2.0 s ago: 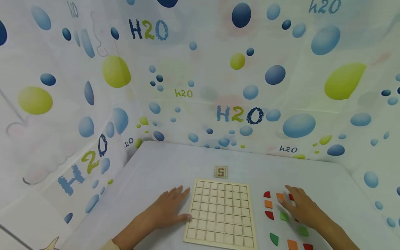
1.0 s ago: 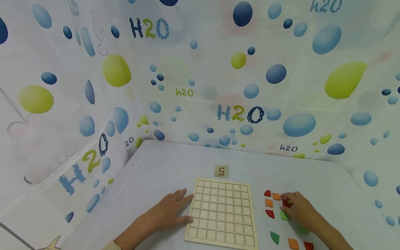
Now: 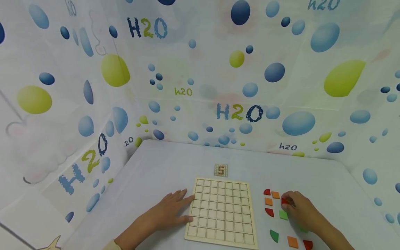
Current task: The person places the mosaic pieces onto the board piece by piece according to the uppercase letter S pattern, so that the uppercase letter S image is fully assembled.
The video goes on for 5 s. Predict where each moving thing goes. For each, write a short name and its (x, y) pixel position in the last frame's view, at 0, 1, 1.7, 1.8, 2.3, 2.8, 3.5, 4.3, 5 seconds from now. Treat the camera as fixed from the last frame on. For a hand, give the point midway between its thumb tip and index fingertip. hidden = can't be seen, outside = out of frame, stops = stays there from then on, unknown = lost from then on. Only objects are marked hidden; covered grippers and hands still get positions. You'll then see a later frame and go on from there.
red quarter-circle tile: (284, 201) (267, 190) (246, 188) (244, 188) (231, 189) stops
right hand: (277, 202) (260, 192) (239, 190) (236, 190) (225, 191) (221, 193) (222, 196) (251, 185) (269, 189)

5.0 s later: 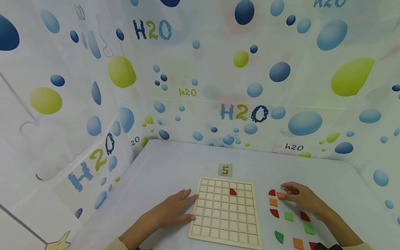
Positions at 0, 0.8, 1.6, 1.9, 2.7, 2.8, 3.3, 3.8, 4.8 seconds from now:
orange square tile: (281, 196) (280, 195) (271, 185) (257, 184) (230, 188) (228, 190) stops
right hand: (274, 191) (273, 194) (264, 185) (251, 184) (223, 188) (222, 189) (219, 191) (218, 193) (246, 180)

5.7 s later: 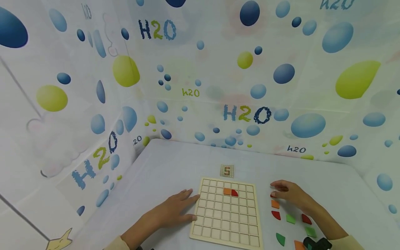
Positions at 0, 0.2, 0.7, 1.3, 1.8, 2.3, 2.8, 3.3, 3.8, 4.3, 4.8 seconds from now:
red quarter-circle tile: (273, 195) (273, 195) (274, 193) (273, 193) (272, 192) (263, 186) (242, 185) (225, 187) (218, 189) stops
right hand: (266, 190) (266, 192) (266, 195) (266, 194) (266, 195) (257, 188) (235, 187) (219, 189) (213, 192) stops

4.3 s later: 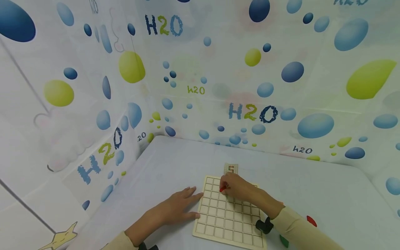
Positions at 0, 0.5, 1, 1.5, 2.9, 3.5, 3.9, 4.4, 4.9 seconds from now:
orange square tile: hidden hidden hidden hidden (279, 205) (279, 205) (275, 202) (256, 195) (231, 196)
right hand: (217, 192) (218, 192) (218, 193) (232, 183) (272, 203) (271, 204) (267, 201) (249, 194) (225, 196)

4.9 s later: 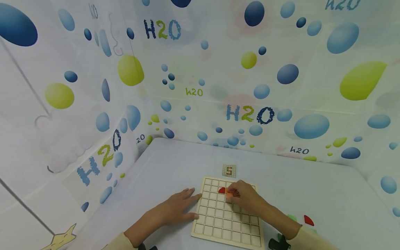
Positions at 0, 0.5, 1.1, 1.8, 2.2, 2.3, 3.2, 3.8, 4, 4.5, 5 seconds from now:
orange square tile: (229, 196) (221, 196) stops
red quarter-circle tile: (278, 215) (278, 215) (278, 215) (278, 215) (278, 215) (278, 215) (277, 213) (277, 211) (274, 208) (255, 200) (231, 199)
right hand: (223, 196) (215, 200) (214, 200) (237, 193) (266, 194) (273, 197) (269, 212) (269, 212) (266, 210) (247, 203) (224, 201)

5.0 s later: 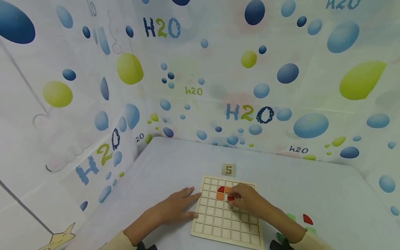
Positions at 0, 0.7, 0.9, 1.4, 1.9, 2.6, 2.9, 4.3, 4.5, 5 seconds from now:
red quarter-circle tile: (231, 199) (219, 202) (218, 202) (218, 202) (219, 203) (222, 200) stops
right hand: (224, 201) (213, 207) (213, 208) (213, 207) (213, 206) (248, 192) (276, 190) (284, 209) stops

